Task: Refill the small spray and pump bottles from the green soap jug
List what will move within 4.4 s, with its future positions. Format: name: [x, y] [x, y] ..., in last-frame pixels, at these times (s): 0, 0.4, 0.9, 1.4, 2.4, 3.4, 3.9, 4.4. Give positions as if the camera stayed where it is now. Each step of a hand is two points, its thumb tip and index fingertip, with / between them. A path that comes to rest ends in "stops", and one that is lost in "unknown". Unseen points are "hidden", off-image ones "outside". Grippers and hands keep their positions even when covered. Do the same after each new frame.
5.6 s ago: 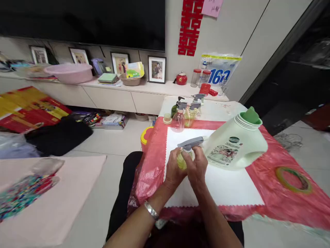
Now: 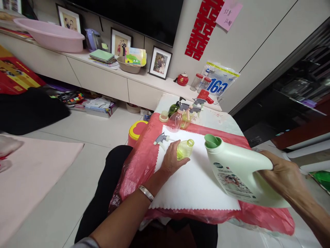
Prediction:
large pale green soap jug: [242, 172] [239, 172] [239, 172] [240, 171] [245, 171] [247, 172] stops
right hand: [260, 168]/[252, 160] [254, 165]/[249, 161] [254, 164]/[246, 158] [253, 161]/[247, 156] [257, 162]/[247, 156] [259, 159]/[249, 154] [258, 158]/[250, 154] [260, 158]/[252, 154]

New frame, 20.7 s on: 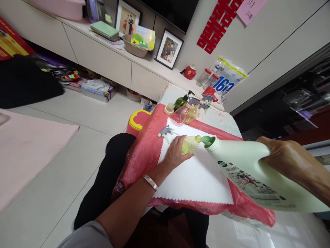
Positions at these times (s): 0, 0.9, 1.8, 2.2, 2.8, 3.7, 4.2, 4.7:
large pale green soap jug: [254, 172] [254, 172] [254, 172] [254, 171] [254, 172] [254, 172] [248, 170] [249, 150]
right hand: [266, 161]/[257, 156] [266, 162]/[257, 157] [265, 161]/[256, 156] [266, 162]/[257, 156] [265, 161]/[256, 156] [266, 162]/[257, 156] [263, 162]/[252, 155] [270, 151]/[271, 151]

